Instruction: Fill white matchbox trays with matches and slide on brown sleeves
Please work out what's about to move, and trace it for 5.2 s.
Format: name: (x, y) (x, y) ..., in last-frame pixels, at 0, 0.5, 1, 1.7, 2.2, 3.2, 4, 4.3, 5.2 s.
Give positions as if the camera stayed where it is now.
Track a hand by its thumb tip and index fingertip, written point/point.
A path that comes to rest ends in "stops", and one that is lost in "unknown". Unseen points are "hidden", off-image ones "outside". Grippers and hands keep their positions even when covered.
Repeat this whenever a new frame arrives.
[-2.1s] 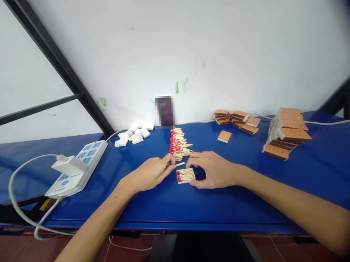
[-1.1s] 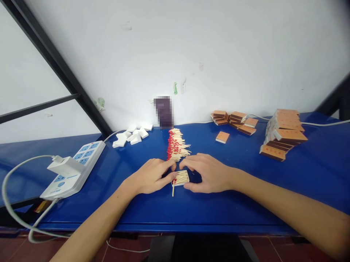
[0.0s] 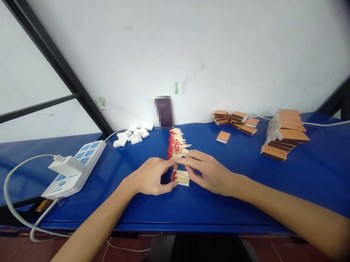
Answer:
white matchbox tray: (180, 178) (180, 177) (182, 177) (181, 172) (180, 170) (181, 171) hidden hidden hidden
brown matchbox sleeve: (224, 137) (224, 137) (224, 137) (210, 155) (196, 172) (197, 168) (193, 164) (263, 154) (279, 148)
left hand: (177, 184)/(175, 173) (179, 184)/(174, 176) (179, 175)/(173, 176) (178, 177)/(182, 173) (178, 175)/(184, 167) (177, 176)/(181, 169) (182, 174)/(183, 163) (184, 181)/(192, 169) unknown
right hand: (189, 167)/(175, 165) (182, 179)/(184, 182) (189, 182)/(184, 179) (215, 140)/(218, 137) (202, 181)/(188, 173) (196, 178)/(188, 165) (195, 169)/(190, 166) (259, 162)/(254, 152) (276, 153)/(273, 148)

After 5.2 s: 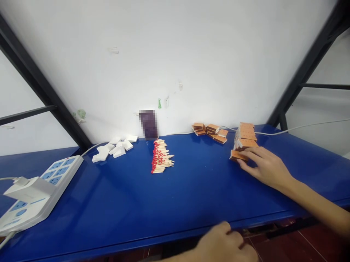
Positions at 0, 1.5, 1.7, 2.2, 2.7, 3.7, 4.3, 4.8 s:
white matchbox tray: hidden hidden (134, 151) (172, 191) (173, 196) stops
brown matchbox sleeve: hidden (186, 144) (185, 153) (188, 152) stops
small bunch of red-tipped matches: hidden hidden hidden hidden hidden (166, 163) (168, 164) (171, 178)
right hand: (239, 159)/(237, 155) (191, 145)/(186, 143) (188, 152)/(186, 155) (178, 164)/(175, 164) (175, 168)/(174, 163) (171, 166)/(172, 166) (174, 168)/(175, 170) (177, 168)/(176, 168)

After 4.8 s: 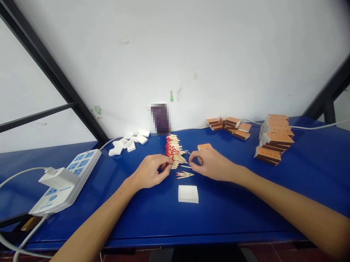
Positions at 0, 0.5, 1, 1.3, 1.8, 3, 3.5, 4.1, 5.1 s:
left hand: (170, 167)/(173, 166) (178, 176)/(184, 168) (182, 178)/(182, 169) (171, 170)/(173, 167) (168, 173)/(168, 172) (174, 173)/(173, 176) (181, 178)/(177, 174) (173, 168)/(172, 168) (169, 163)/(169, 166)
right hand: (192, 165)/(191, 165) (197, 156)/(197, 159) (196, 164)/(196, 166) (195, 166)/(194, 167) (192, 168)/(191, 171) (188, 178)/(187, 180) (186, 164)/(187, 161) (180, 162)/(185, 165) (184, 169)/(186, 173)

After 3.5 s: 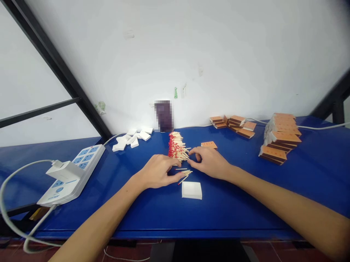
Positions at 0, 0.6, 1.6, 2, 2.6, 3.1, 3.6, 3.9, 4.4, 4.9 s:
left hand: (184, 174)/(180, 170) (177, 164)/(175, 164) (173, 159)/(172, 162) (172, 165)/(173, 168) (166, 172)/(167, 171) (170, 168)/(171, 171) (175, 168)/(176, 170) (182, 178)/(177, 172) (181, 184)/(178, 171) (179, 176)/(177, 173)
right hand: (189, 160)/(190, 158) (183, 158)/(188, 162) (187, 166)/(189, 170) (186, 170)/(189, 173) (186, 171)/(186, 170) (187, 172)/(186, 173) (195, 168)/(190, 169) (199, 171)/(193, 170) (194, 168)/(189, 169) (190, 169)/(188, 170)

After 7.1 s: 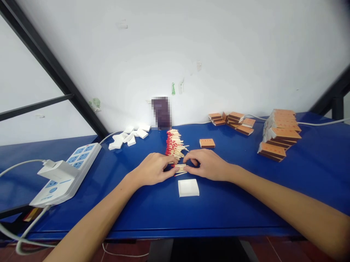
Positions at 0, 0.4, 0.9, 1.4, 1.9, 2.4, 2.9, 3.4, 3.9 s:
left hand: (179, 169)/(177, 168) (178, 169)/(176, 167) (175, 170)/(177, 165) (177, 171)/(171, 167) (175, 165)/(168, 166) (174, 168)/(168, 168) stops

